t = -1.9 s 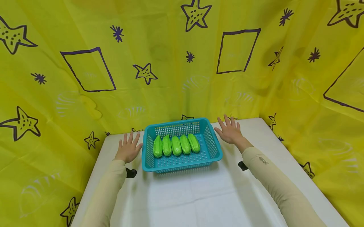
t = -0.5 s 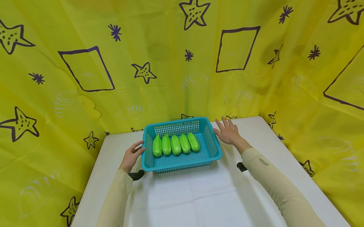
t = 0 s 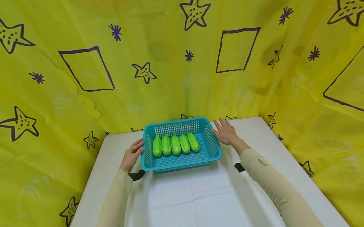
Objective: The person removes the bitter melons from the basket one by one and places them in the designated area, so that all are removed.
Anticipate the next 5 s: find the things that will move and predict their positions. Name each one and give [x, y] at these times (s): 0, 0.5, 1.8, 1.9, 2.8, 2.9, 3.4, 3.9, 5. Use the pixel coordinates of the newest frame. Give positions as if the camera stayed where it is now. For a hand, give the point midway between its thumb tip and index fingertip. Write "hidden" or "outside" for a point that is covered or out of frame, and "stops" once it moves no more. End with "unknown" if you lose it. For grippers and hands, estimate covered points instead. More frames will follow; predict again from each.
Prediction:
green bitter melon: [193, 143] [193, 143] [193, 143] [193, 143] [194, 143] [193, 143] [194, 142] [193, 140] [198, 125]
right hand: [216, 124] [210, 122] [196, 132] [196, 133] [194, 140] [194, 140] [194, 139] [193, 135] [198, 122]

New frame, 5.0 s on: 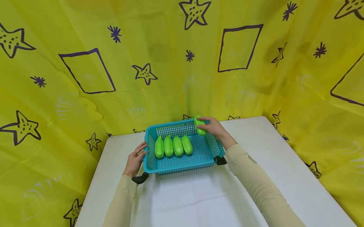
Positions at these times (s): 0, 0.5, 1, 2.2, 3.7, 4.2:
green bitter melon: [200, 125] [210, 123] [218, 124] [226, 133] [227, 140] [228, 140]
right hand: [200, 123] [210, 120] [220, 120] [227, 130] [228, 137] [229, 137]

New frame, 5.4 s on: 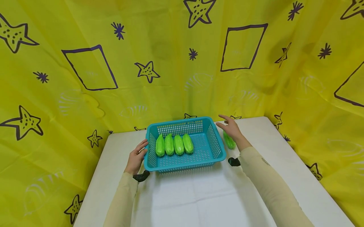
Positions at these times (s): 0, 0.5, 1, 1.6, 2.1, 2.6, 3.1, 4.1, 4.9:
right hand: [221, 120] [210, 119] [203, 123] [200, 125] [196, 127] [192, 130] [190, 136] [189, 141] [189, 137]

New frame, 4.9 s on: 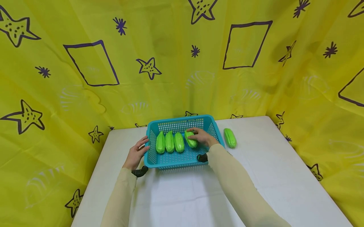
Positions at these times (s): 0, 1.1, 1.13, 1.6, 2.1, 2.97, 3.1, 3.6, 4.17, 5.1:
green bitter melon: [191, 139] [187, 123] [187, 123] [192, 119] [203, 116] [223, 122] [227, 124] [238, 130] [239, 132] [241, 138]
right hand: [190, 135] [189, 120] [189, 120] [194, 115] [205, 112] [227, 118] [230, 121] [240, 125] [241, 128] [241, 134]

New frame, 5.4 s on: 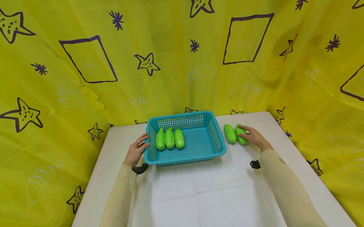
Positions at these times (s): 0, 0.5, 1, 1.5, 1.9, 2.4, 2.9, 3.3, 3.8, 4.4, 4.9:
right hand: [241, 131] [241, 130] [241, 128] [242, 129] [240, 129] [240, 128] [238, 124] [233, 120] [223, 115] [213, 112] [201, 115]

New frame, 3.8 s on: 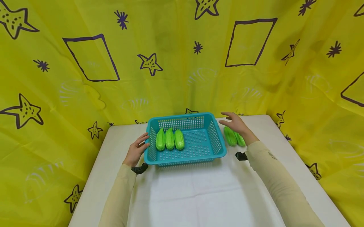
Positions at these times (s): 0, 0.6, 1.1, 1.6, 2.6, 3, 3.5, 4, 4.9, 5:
right hand: [224, 117] [214, 114] [202, 117] [194, 119] [182, 131] [178, 136] [179, 137] [181, 137] stops

